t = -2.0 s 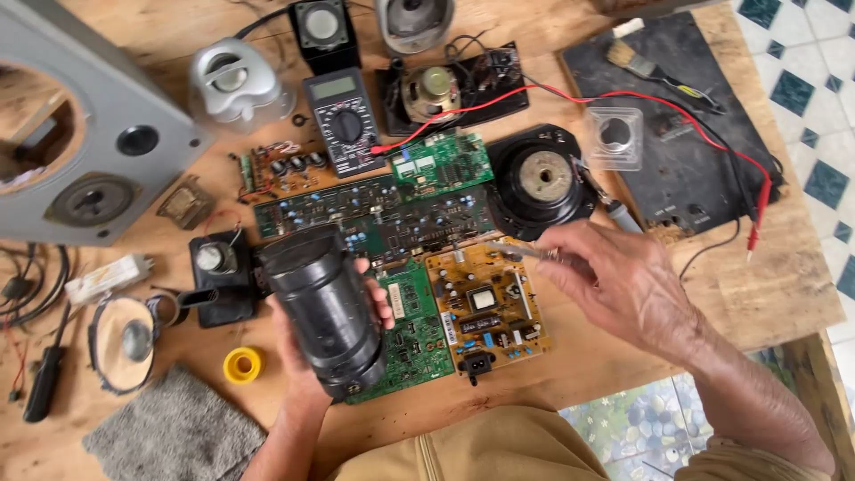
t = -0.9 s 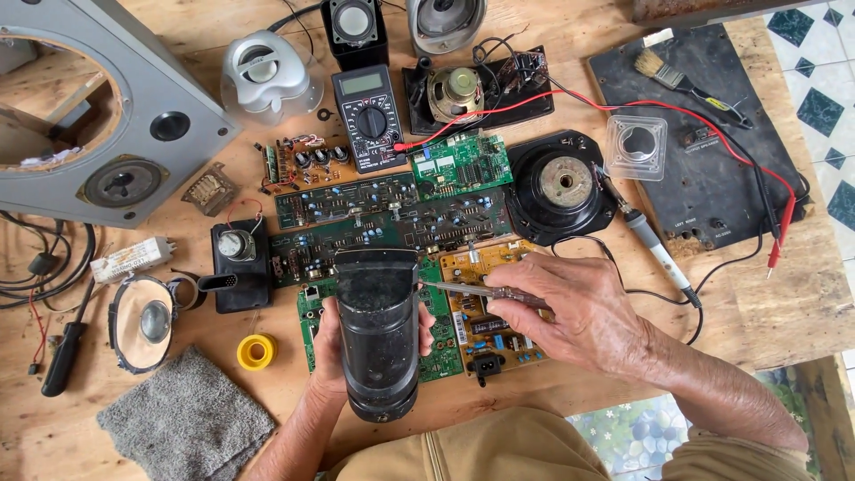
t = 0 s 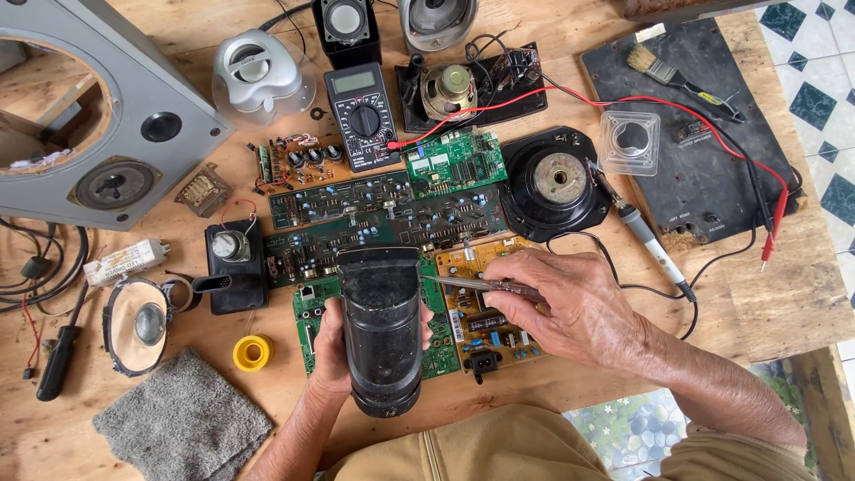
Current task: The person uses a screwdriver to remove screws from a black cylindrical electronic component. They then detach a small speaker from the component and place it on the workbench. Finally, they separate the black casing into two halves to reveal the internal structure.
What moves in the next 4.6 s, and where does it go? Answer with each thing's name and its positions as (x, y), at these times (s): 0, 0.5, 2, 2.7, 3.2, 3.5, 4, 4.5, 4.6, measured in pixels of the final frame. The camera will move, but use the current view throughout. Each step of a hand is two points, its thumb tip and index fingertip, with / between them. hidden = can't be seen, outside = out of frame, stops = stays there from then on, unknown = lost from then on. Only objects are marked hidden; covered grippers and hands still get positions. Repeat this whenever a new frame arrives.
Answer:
black cylindrical speaker casing: (382, 331) (390, 321) (391, 294) (387, 272) (407, 272) (402, 275) (396, 285) (407, 283) (408, 285)
thin screwdriver with clear handle: (485, 285) (478, 282) (440, 250) (450, 223) (498, 232) (499, 241) (504, 247) (513, 248) (517, 247)
left hand: (336, 294)/(418, 301) (344, 293)/(396, 295) (336, 277)/(395, 275) (343, 275)/(378, 247) (363, 259)/(404, 247) (360, 250)/(422, 241) (342, 262)/(439, 241) (363, 255)/(427, 249) (362, 269)/(404, 265)
right hand: (494, 288)/(483, 276) (479, 289)/(478, 269) (423, 262)/(462, 240) (459, 218)/(477, 232) (494, 226)/(504, 224) (496, 248)/(507, 236) (507, 252)/(519, 244) (522, 240)/(535, 247) (515, 250)/(531, 251)

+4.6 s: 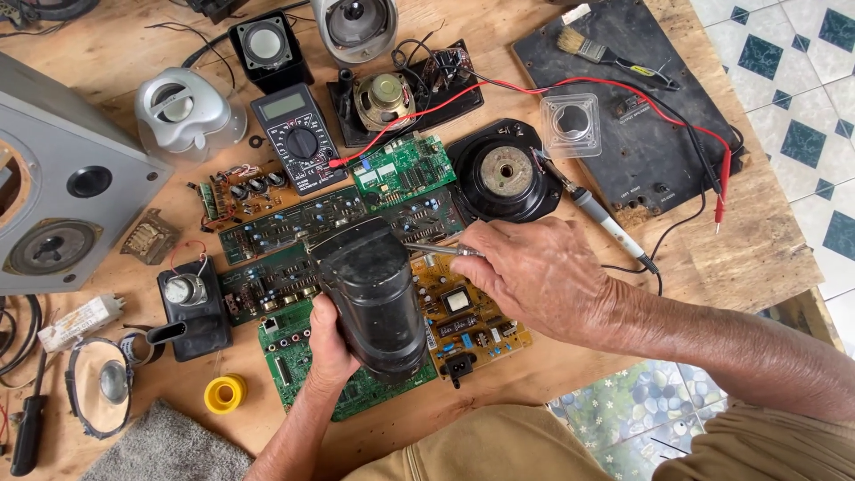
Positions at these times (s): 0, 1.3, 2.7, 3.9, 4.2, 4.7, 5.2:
black cylindrical speaker casing: (371, 299) (447, 257) (473, 251) (455, 246) (412, 261) (393, 286) (402, 291)
thin screwdriver with clear handle: (458, 251) (508, 221) (524, 231) (521, 229) (533, 234) (526, 264) (513, 261)
left hand: (321, 292)/(365, 280) (433, 236)/(431, 212) (464, 219)/(457, 231) (435, 216)/(449, 231) (378, 227)/(413, 238) (346, 244)/(431, 263) (375, 259)/(429, 259)
right hand: (455, 255)/(473, 252) (510, 231)/(520, 217) (523, 237)/(535, 225) (531, 238)/(545, 231) (532, 240)/(546, 231) (523, 277)/(536, 261) (508, 270)/(521, 262)

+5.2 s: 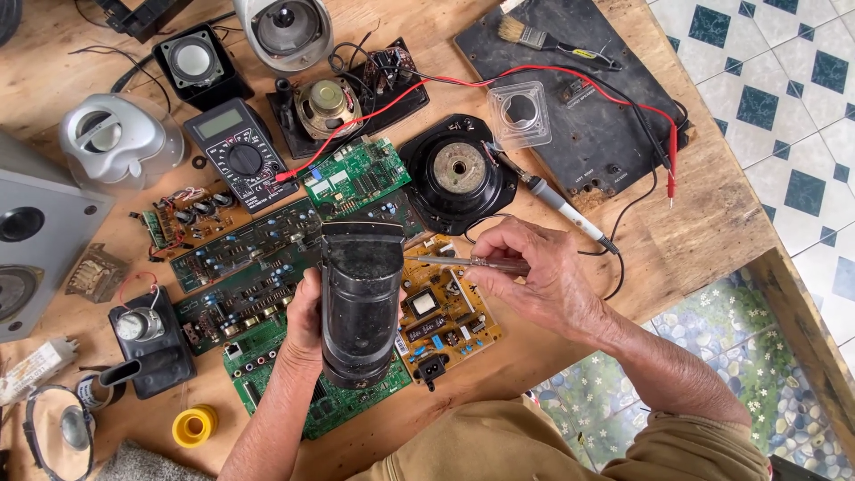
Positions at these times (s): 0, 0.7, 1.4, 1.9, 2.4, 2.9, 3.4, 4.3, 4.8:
black cylindrical speaker casing: (361, 303) (393, 282) (434, 259) (436, 250) (437, 248) (430, 240) (445, 235) (351, 213) (327, 253)
thin screwdriver with clear handle: (469, 262) (475, 248) (488, 230) (487, 226) (486, 225) (487, 230) (500, 235) (503, 232) (494, 292)
left hand: (328, 275)/(387, 267) (363, 265)/(393, 263) (417, 231)/(429, 229) (417, 222)/(420, 221) (423, 217)/(429, 225) (406, 214)/(411, 219) (457, 219)/(418, 195) (297, 191)/(337, 198) (272, 225)/(313, 227)
right hand: (465, 271)/(476, 262) (471, 249)/(479, 243) (498, 232)/(496, 225) (497, 219)/(501, 236) (493, 221)/(491, 233) (490, 240)/(502, 224) (493, 240)/(508, 228) (497, 235)/(509, 224) (490, 294)/(492, 284)

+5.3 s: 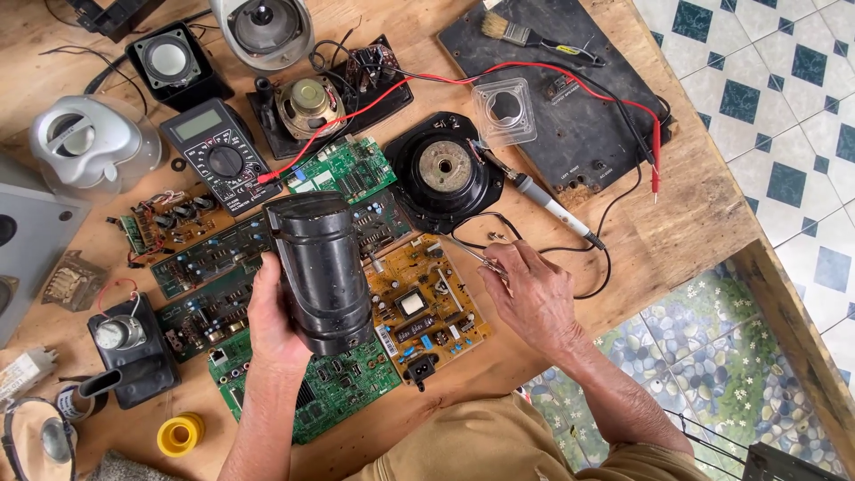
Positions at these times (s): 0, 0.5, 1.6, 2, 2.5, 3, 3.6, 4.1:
black cylindrical speaker casing: (322, 273) (334, 280) (316, 293) (308, 315) (327, 289) (330, 287) (276, 257) (286, 261)
thin screwdriver with clear handle: (486, 262) (496, 236) (467, 225) (471, 241) (471, 261) (463, 287) (402, 332) (389, 332)
left hand: (267, 246)/(306, 246) (290, 252)/(327, 257) (259, 271)/(346, 262) (249, 292)/(358, 257) (277, 279)/(316, 266) (290, 280)/(315, 271) (213, 260)/(268, 243) (252, 297)/(248, 248)
right hand: (481, 264)/(486, 254) (501, 239)/(505, 233) (476, 233)/(476, 224) (470, 250)/(469, 234) (472, 268)/(471, 253) (462, 296)/(462, 271) (414, 336)/(402, 317) (405, 335)/(387, 317)

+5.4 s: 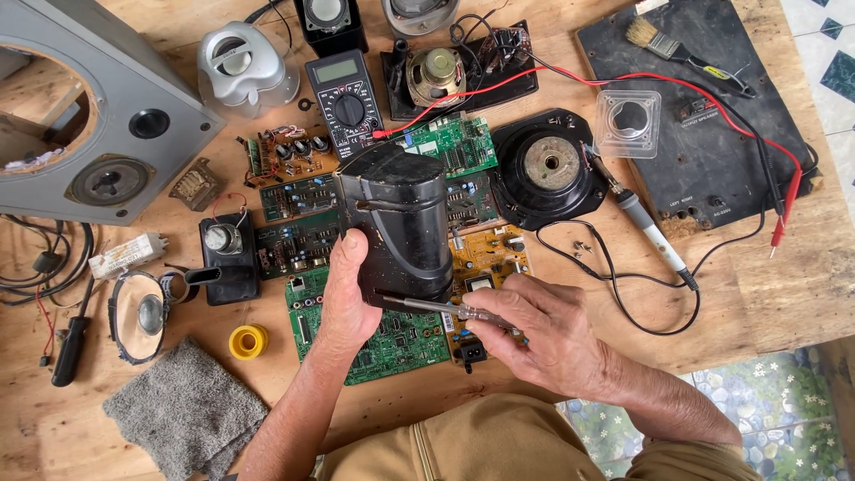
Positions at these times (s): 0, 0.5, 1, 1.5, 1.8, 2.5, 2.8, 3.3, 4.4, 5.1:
thin screwdriver with clear handle: (454, 310) (449, 304) (444, 302) (436, 292) (434, 289) (435, 290) (429, 288) (431, 289) stops
left hand: (354, 238)/(393, 213) (365, 239)/(399, 215) (362, 236)/(399, 222) (359, 224)/(372, 201) (355, 226)/(367, 202) (356, 218)/(373, 199) (349, 216)/(370, 206) (358, 226)/(358, 198) (354, 231)/(352, 197) (354, 236)/(352, 202)
right hand: (470, 321)/(471, 298) (456, 315)/(461, 297) (448, 312)/(454, 297) (440, 297)/(448, 290) (436, 297)/(449, 278) (430, 299)/(449, 263) (433, 293)/(425, 278) (431, 292)/(454, 293) (435, 287)/(446, 290) (440, 296)/(442, 281)

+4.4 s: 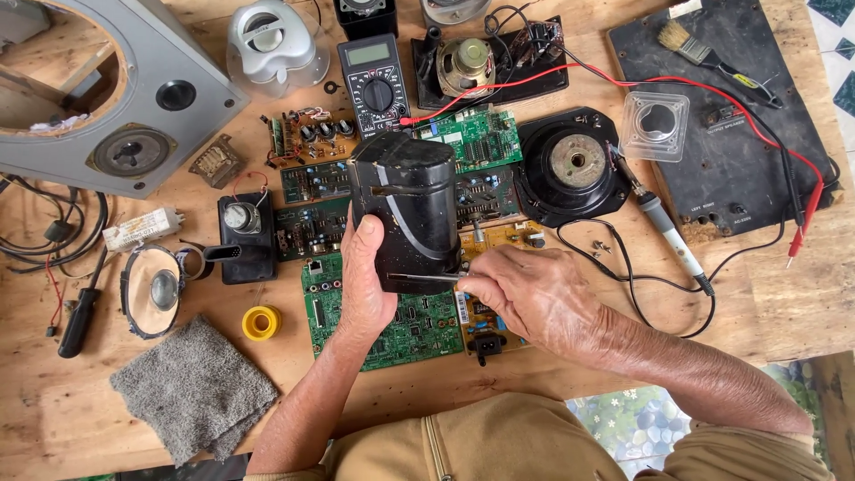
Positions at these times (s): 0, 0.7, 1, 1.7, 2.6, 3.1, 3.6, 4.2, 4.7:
black cylindrical speaker casing: (407, 212) (405, 215) (409, 211) (407, 207) (370, 211) (377, 216) (380, 217) (374, 216) (367, 218)
thin screwdriver with clear handle: (456, 278) (455, 281) (457, 275) (450, 285) (436, 279) (440, 284) (440, 280) (439, 280) (431, 279)
left hand: (379, 213)/(375, 180) (380, 218)/(377, 184) (387, 212)/(382, 179) (380, 211)/(383, 175) (327, 227)/(357, 188) (340, 234)/(348, 191) (342, 234)/(351, 191) (334, 231)/(344, 192) (336, 231)/(337, 191)
right hand: (461, 272)/(470, 277) (462, 283)/(466, 268) (458, 276)/(465, 269) (445, 291)/(457, 277) (470, 295)/(458, 267) (460, 296)/(453, 274) (460, 300)/(452, 268) (453, 304)/(455, 266) (455, 277)/(447, 254)

